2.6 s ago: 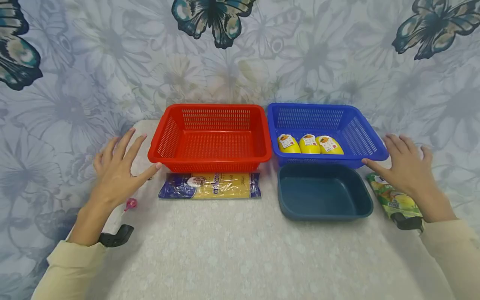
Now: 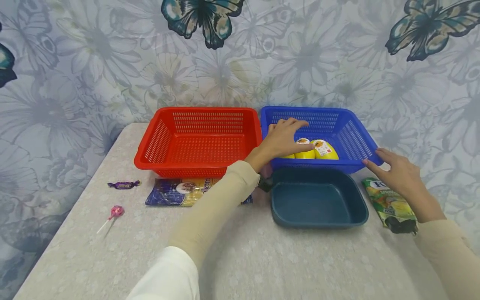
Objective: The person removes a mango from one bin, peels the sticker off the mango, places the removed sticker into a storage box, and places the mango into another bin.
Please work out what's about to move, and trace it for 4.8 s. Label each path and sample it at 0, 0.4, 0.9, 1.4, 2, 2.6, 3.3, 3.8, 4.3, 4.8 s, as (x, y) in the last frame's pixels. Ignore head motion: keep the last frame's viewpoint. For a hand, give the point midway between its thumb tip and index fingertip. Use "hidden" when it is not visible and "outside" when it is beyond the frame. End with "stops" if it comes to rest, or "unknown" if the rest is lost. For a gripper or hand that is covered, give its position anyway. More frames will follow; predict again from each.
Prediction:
yellow mango: (325, 152) (325, 152) (325, 152) (325, 152) (328, 152) (333, 142) (325, 140) (315, 145) (303, 152) (285, 159)
white printed fruit sticker: (322, 148) (322, 148) (322, 148) (322, 148) (327, 147) (332, 135) (323, 132) (314, 137) (301, 143) (282, 152)
left hand: (305, 135) (313, 137) (320, 138) (322, 145) (322, 147) (327, 139) (320, 136) (312, 142) (301, 149) (282, 158)

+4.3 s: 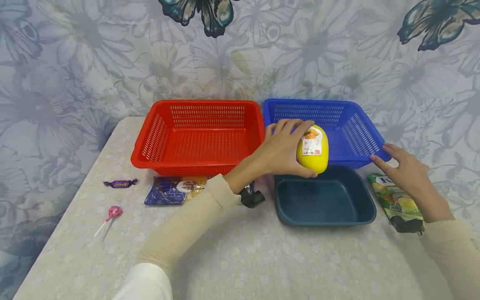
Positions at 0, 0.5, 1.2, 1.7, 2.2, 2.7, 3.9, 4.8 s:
yellow mango: (313, 150) (294, 159) (267, 180) (251, 196) (242, 217) (240, 223) stops
white printed fruit sticker: (312, 142) (291, 152) (261, 175) (245, 192) (236, 213) (235, 219) (239, 218) (241, 216)
left hand: (309, 147) (289, 157) (262, 178) (248, 195) (238, 215) (236, 221) stops
right hand: (373, 152) (373, 152) (373, 152) (373, 152) (374, 152) (373, 151) (357, 152) (266, 201)

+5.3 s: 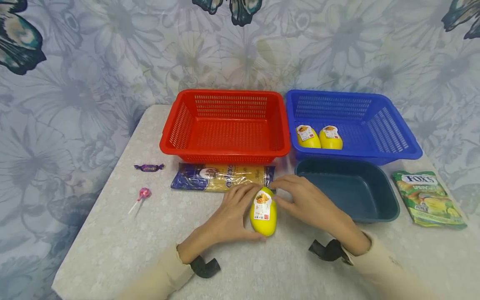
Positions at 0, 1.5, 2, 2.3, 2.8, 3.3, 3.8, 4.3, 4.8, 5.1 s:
white printed fruit sticker: (263, 206) (261, 208) (261, 210) (259, 209) (274, 195) (313, 187) (343, 186) (350, 188) (345, 195) (348, 193)
right hand: (265, 193) (258, 195) (261, 198) (258, 199) (278, 186) (317, 176) (346, 175) (351, 179) (346, 187) (348, 185)

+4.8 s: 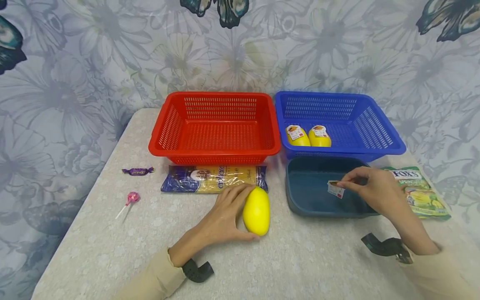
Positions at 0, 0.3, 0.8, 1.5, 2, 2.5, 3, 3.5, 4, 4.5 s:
yellow mango: (257, 212) (257, 211) (256, 211) (256, 212) (256, 212) (256, 212) (253, 208) (247, 173) (248, 127) (251, 104)
white printed fruit sticker: (336, 189) (339, 187) (343, 198) (343, 198) (343, 198) (343, 198) hidden hidden hidden hidden
right hand: (336, 182) (338, 181) (336, 177) (313, 162) (293, 153) (271, 153) (269, 158) stops

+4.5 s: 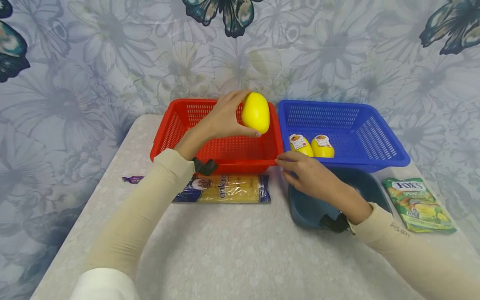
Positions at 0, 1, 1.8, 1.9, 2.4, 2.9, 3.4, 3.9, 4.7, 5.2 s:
yellow mango: (256, 113) (257, 131) stops
left hand: (250, 112) (249, 129) (248, 129) (247, 125) (243, 118) (233, 122) (211, 137) (188, 144) (165, 153) (160, 157)

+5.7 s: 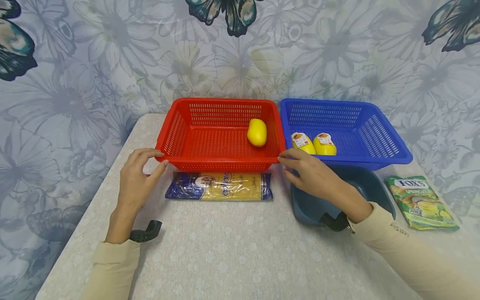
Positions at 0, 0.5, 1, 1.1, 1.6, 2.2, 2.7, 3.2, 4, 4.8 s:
right hand: (274, 168) (278, 166) (289, 166) (291, 166) (300, 165) (314, 163) (327, 163) (342, 164) (361, 164) (385, 162)

